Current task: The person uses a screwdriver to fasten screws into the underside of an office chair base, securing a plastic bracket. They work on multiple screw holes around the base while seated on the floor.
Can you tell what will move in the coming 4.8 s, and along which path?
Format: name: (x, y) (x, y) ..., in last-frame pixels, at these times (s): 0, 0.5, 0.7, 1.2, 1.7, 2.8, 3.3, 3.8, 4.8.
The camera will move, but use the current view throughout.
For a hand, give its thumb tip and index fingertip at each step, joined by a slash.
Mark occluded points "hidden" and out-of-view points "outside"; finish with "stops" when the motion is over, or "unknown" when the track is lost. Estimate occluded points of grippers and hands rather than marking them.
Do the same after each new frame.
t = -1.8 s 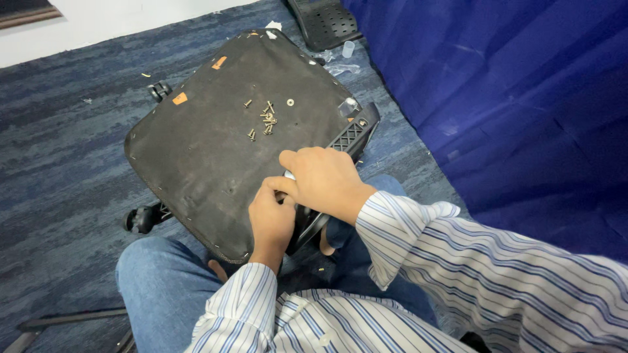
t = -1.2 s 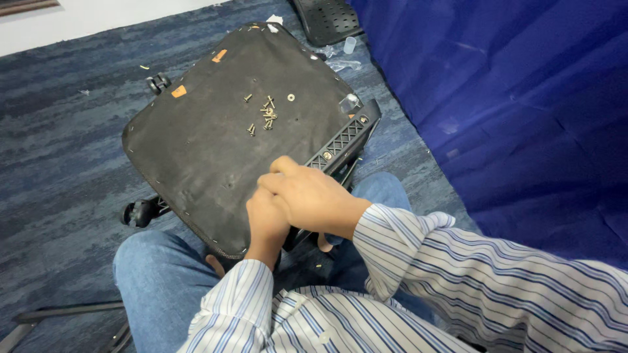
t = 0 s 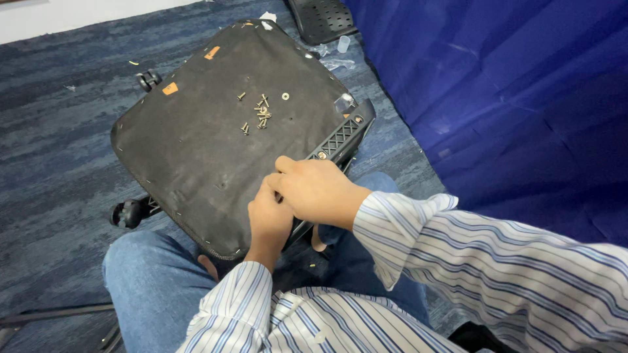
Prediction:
screwdriver with red and black handle: hidden hidden hidden (277, 199) (283, 179) hidden hidden (279, 201) (278, 201)
left hand: (293, 189)/(283, 178) (295, 189)/(285, 179) (294, 191)/(285, 183) (288, 200)/(274, 187) (288, 227)/(269, 203) (296, 232)/(279, 202) (296, 232)/(278, 205) (298, 235)/(283, 206) (299, 239)/(284, 209)
right hand: (284, 198)/(274, 189) (297, 207)/(280, 190) (282, 197)/(283, 186) (276, 193)/(276, 179) (292, 184)/(280, 168) (269, 199)/(289, 189) (288, 206)/(287, 189) (290, 214)/(286, 192) (289, 209)/(294, 199)

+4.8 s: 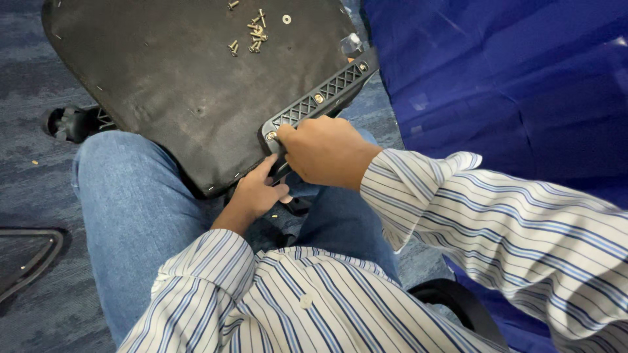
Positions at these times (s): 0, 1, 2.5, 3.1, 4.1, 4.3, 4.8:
screwdriver with red and black handle: (282, 143) (284, 144) (305, 148) hidden hidden hidden (294, 149)
right hand: (293, 155)/(299, 145) (289, 158)/(303, 156) (309, 155)/(312, 153) (293, 156)/(297, 146) (293, 154)/(299, 145) (292, 152)/(299, 147) (290, 144)/(299, 146)

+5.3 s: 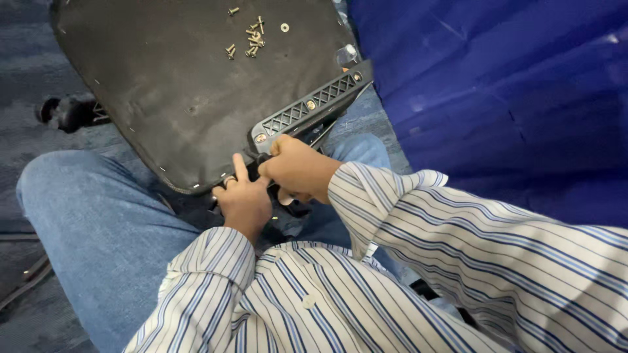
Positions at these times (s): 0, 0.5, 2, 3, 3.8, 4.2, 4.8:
black office chair seat with armrest and wheeled base: (206, 67) (241, 58) (223, 54) (223, 54) (223, 54) (223, 54) (238, 64)
screwdriver with red and black handle: (263, 160) (298, 136) hidden hidden hidden hidden (328, 115)
left hand: (261, 196)/(266, 177) (234, 173)/(219, 153) (278, 150)/(274, 137) (275, 143)/(277, 134) (273, 150)/(272, 141) (267, 154)/(269, 126) (226, 164)/(229, 121)
right hand: (262, 172)/(269, 162) (307, 150)/(314, 137) (285, 147)/(290, 140) (286, 135)/(293, 127) (270, 132)/(269, 117) (266, 124)/(273, 112) (337, 120)/(338, 102)

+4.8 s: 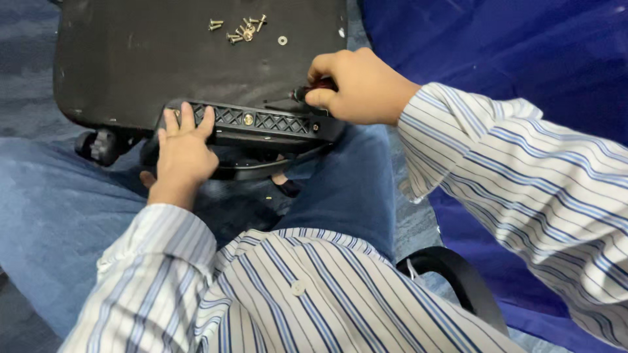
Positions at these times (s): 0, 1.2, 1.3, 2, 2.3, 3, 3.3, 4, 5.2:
black office chair seat with armrest and wheeled base: (206, 41) (227, 50) (227, 50) (227, 50) (227, 50) (227, 50) (227, 50) (213, 47) (250, 63)
screwdriver with red and black handle: (302, 94) (339, 134) (338, 133) (330, 144) (332, 145) (327, 140) (300, 131) (313, 130) (308, 113)
right hand: (311, 99)/(314, 81) (349, 142)/(348, 133) (348, 143)/(347, 133) (357, 161)/(342, 149) (359, 165)/(338, 145) (356, 160)/(333, 143) (310, 140)/(317, 125) (318, 142)/(323, 127) (315, 128)/(318, 116)

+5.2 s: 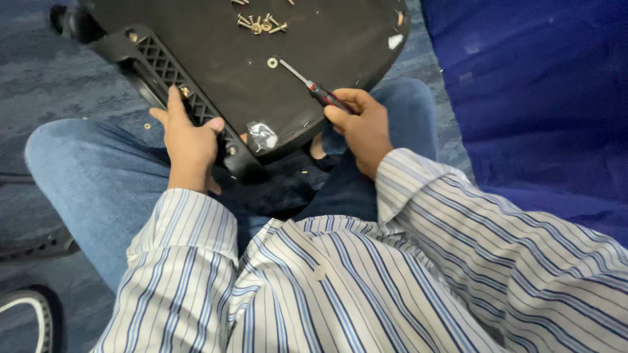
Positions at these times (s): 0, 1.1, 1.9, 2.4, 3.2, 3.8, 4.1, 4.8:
black office chair seat with armrest and wheeled base: (250, 41) (248, 30) (240, 24) (244, 21) (240, 20) (238, 22) (243, 18) (244, 13)
screwdriver with red and black handle: (320, 93) (378, 60) (368, 48) (371, 53) (372, 58) stops
left hand: (220, 122)/(172, 89) (151, 91)/(104, 57) (134, 93)/(77, 88) (138, 88)/(89, 70) (137, 85)/(93, 76) (139, 88)/(91, 79) (141, 87)/(92, 73) (144, 91)/(98, 75)
right hand: (328, 110)/(332, 97) (389, 68)/(382, 74) (369, 63)/(370, 60) (370, 63)/(373, 61) (364, 71)/(369, 65) (359, 75)/(365, 72) (359, 73)/(365, 70) (362, 70)/(371, 68)

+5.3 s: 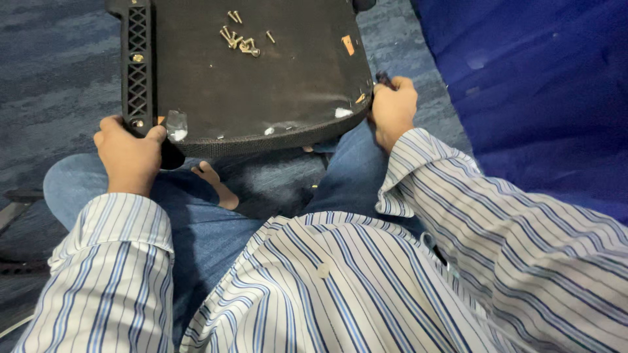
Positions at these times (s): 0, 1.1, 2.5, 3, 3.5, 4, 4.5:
black office chair seat with armrest and wheeled base: (250, 54) (257, 44) (289, 19) (169, 55) (42, 51) stops
screwdriver with red and black handle: (384, 81) (325, 93) (206, 107) (199, 151) (207, 165) (211, 171) (278, 174)
left hand: (161, 131)/(118, 118) (190, 130)/(165, 111) (224, 111)/(216, 113) (214, 148)/(208, 145) (221, 162)/(214, 161) (225, 170)/(220, 167) (296, 172)/(287, 168)
right hand: (376, 87)/(389, 77) (332, 118)/(337, 97) (331, 111)/(343, 80) (315, 113)/(335, 77) (299, 139)/(300, 134) (307, 140)/(308, 135) (332, 146)/(345, 149)

